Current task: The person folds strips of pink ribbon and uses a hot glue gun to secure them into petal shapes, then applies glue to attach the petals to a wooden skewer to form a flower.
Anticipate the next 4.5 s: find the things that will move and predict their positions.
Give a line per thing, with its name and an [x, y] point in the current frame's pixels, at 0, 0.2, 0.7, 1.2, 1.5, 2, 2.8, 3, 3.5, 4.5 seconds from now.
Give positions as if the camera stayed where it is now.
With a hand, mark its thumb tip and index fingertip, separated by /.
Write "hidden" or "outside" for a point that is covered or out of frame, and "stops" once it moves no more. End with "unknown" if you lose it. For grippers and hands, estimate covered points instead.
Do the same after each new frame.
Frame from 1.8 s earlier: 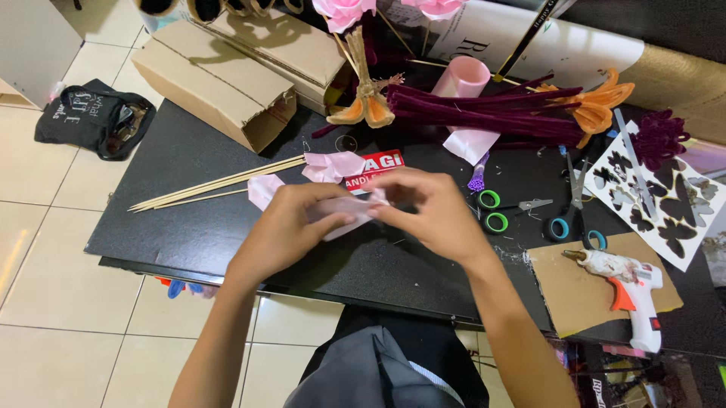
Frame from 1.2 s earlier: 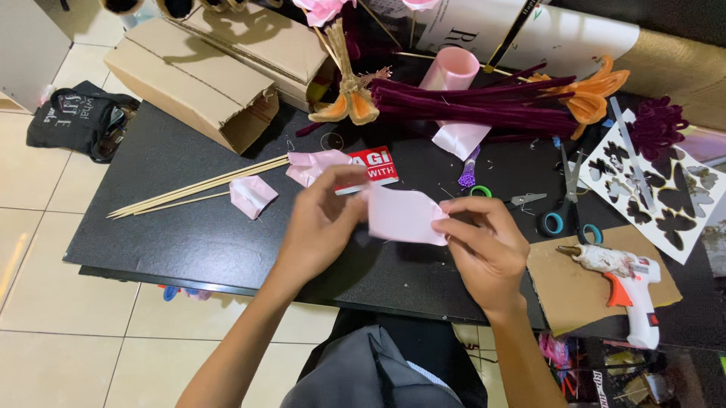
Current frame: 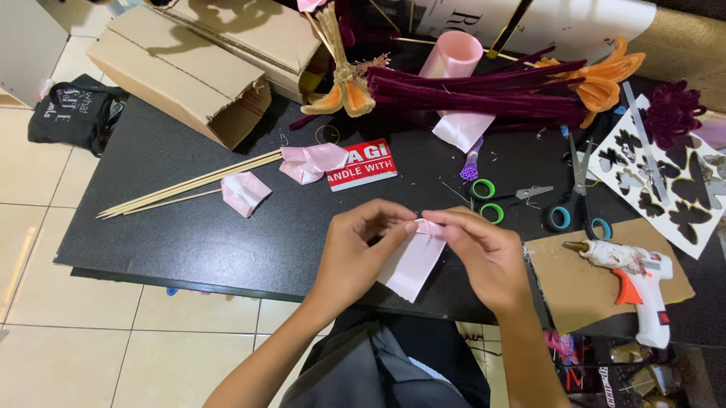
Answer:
pink satin ribbon piece: [413, 261] [414, 260] [409, 269] [403, 243] [400, 235] [395, 234] [409, 239] stops
white and orange hot glue gun: [639, 273] [639, 273] [639, 273] [639, 273] [639, 273] [639, 273] [647, 272] [663, 274] [526, 249] [498, 244]
left hand: [415, 225]/[417, 216] [415, 227]/[418, 218] [417, 235]/[418, 234] [385, 215]/[385, 210] [379, 224]/[380, 226] [389, 254]/[384, 243] [407, 267]/[392, 245] [407, 269]/[391, 245] [412, 270]/[394, 250] [413, 270]/[394, 244]
right hand: [445, 226]/[427, 215] [426, 235]/[423, 217] [417, 244]/[420, 224] [410, 274]/[412, 239] [412, 274]/[408, 271] [413, 275]/[410, 267] [617, 305]/[664, 310] [630, 307]/[667, 305] [512, 279]/[548, 260] [500, 278]/[526, 256]

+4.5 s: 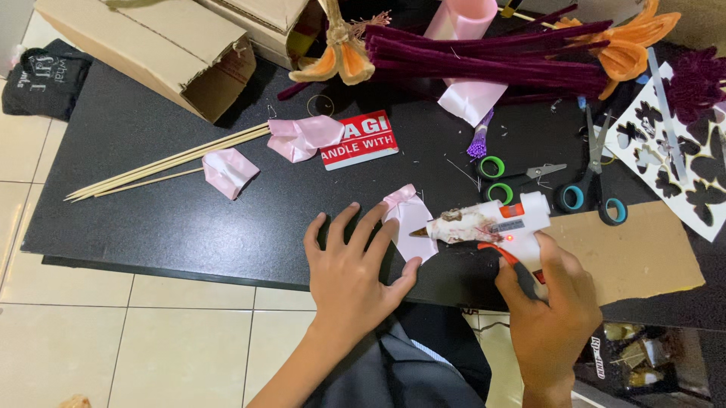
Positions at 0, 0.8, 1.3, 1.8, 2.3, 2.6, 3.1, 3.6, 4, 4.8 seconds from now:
white and orange hot glue gun: [508, 228] [509, 223] [505, 222] [510, 220] [633, 220] [653, 240] stops
left hand: [414, 255]/[394, 227] [414, 255]/[393, 227] [413, 253]/[393, 229] [414, 253]/[394, 227] [414, 255]/[392, 228] [415, 254]/[394, 233] [396, 243]/[397, 232] [405, 241]/[394, 241] [402, 238]/[397, 238] [400, 271]/[409, 241]
right hand: [507, 262]/[536, 239] [509, 257]/[538, 233] [514, 256]/[528, 235] [519, 255]/[535, 232] [589, 260]/[629, 226] [623, 269]/[654, 283] [430, 271]/[423, 254] [430, 242]/[429, 238] [428, 243]/[421, 232] [429, 266]/[412, 240]

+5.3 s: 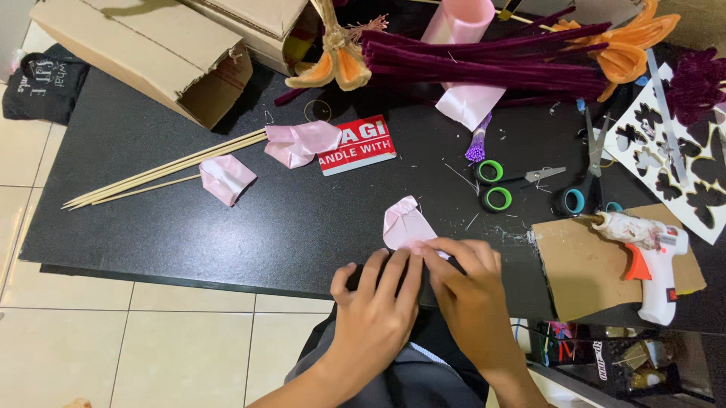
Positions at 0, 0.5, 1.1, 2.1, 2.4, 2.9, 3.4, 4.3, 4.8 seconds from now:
white and orange hot glue gun: [653, 245] [650, 248] [714, 263] [517, 232] [517, 232] [527, 228] [530, 226] [523, 228] [634, 241]
right hand: [434, 267]/[414, 248] [607, 278]/[659, 286] [663, 286]/[691, 288] [511, 257]/[543, 240] [512, 257]/[544, 239] [522, 254]/[557, 237] [523, 251]/[558, 233] [516, 255]/[551, 235] [595, 270]/[642, 245]

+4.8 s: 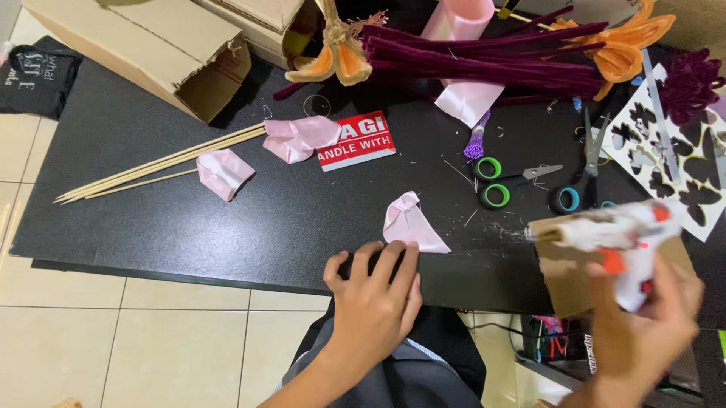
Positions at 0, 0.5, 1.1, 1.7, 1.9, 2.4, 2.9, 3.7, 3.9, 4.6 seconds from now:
white and orange hot glue gun: [631, 235] [640, 264] stops
left hand: [413, 273]/[413, 248] [411, 263]/[415, 248] [427, 259]/[418, 243] [427, 244]/[418, 252] [424, 242]/[416, 251] [420, 247]/[418, 241] [420, 255]/[417, 245] [400, 255]/[402, 240] [374, 238]/[376, 223] [405, 229]/[395, 199]
right hand: [592, 264]/[638, 239] [618, 292]/[671, 281] [444, 257]/[436, 244] [433, 228]/[428, 226] [429, 230]/[424, 225] [426, 226]/[424, 223] [436, 256]/[415, 233] [436, 249]/[418, 235] [442, 240]/[420, 234] [450, 220]/[443, 208]

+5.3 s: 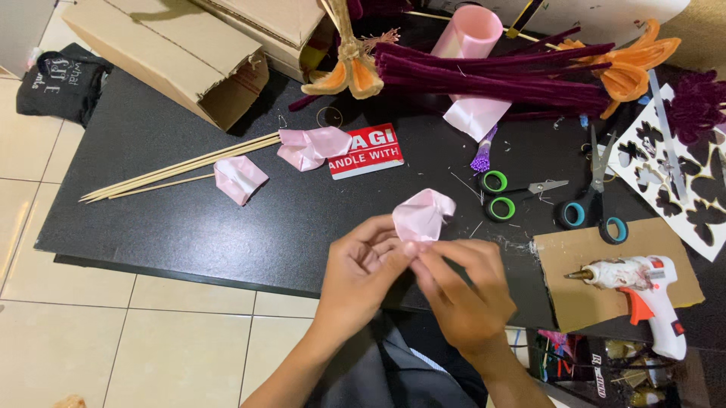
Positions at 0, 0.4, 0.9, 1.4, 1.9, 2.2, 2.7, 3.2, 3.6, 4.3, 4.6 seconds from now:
pink satin ribbon piece: [421, 218] [419, 239] [419, 228] [414, 225] [412, 221] [413, 225] stops
white and orange hot glue gun: [644, 282] [644, 282] [644, 282] [644, 282] [642, 280] [642, 281] [662, 287] [584, 273] [530, 261] [516, 261] [520, 260]
left hand: [415, 247]/[415, 223] [400, 239]/[411, 217] [411, 244]/[402, 208] [397, 238]/[390, 217] [399, 239]/[403, 243] [400, 242]/[403, 242] [405, 244]/[406, 238] [404, 242]/[400, 227] stops
right hand: [417, 259]/[420, 251] [442, 229]/[444, 212] [442, 218]/[442, 218] [505, 252]/[496, 237] [650, 311]/[670, 309] [621, 309]/[664, 314] [626, 312]/[642, 314] [544, 298]/[585, 291] [502, 281]/[528, 283] [493, 284]/[525, 275] [494, 286]/[533, 271]

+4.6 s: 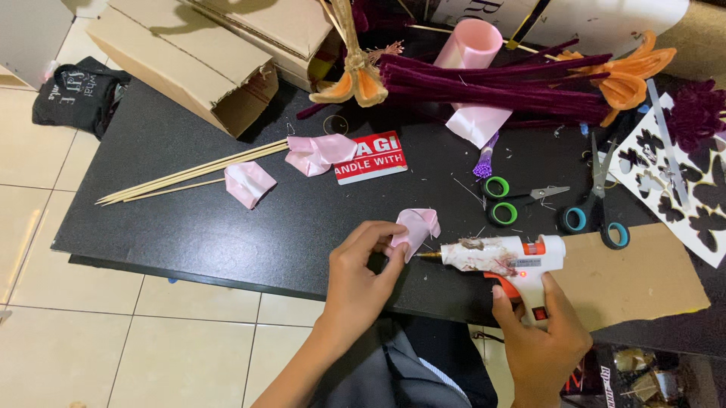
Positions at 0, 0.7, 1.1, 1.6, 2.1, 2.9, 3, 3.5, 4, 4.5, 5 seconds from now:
pink satin ribbon piece: [415, 231] [417, 231] [419, 230] [423, 233] [425, 241] [427, 242] [427, 241] [415, 239] stops
folded pink ribbon petal: [248, 184] [248, 184] [248, 184] [248, 184] [248, 184] [248, 184] [248, 184] [248, 184] [260, 200] [371, 226] [430, 288]
white and orange hot glue gun: [522, 264] [530, 265] [519, 263] [535, 263] [550, 262] [555, 257] [555, 257] [565, 262] [614, 277] [677, 290] [653, 285]
single wooden skewer: [191, 186] [191, 186] [191, 186] [191, 186] [191, 186] [191, 186] [191, 186] [191, 186] [199, 195] [205, 196] [205, 196]
left hand: [402, 245]/[405, 234] [401, 243]/[405, 235] [401, 242]/[407, 234] [407, 248]/[409, 230] [414, 237]/[418, 238] [417, 240]/[421, 235] [421, 243]/[422, 234] [367, 215]/[368, 192] [254, 188]/[249, 190] [377, 258]/[362, 236] [430, 275]/[431, 278]
right hand: [497, 291]/[535, 276] [505, 288]/[542, 281] [497, 285]/[528, 281] [512, 288]/[548, 278] [525, 287]/[566, 278] [529, 283]/[563, 273] [529, 284]/[567, 274] [535, 285]/[563, 282] [574, 302]/[587, 293] [631, 318]/[642, 306] [607, 313]/[622, 297]

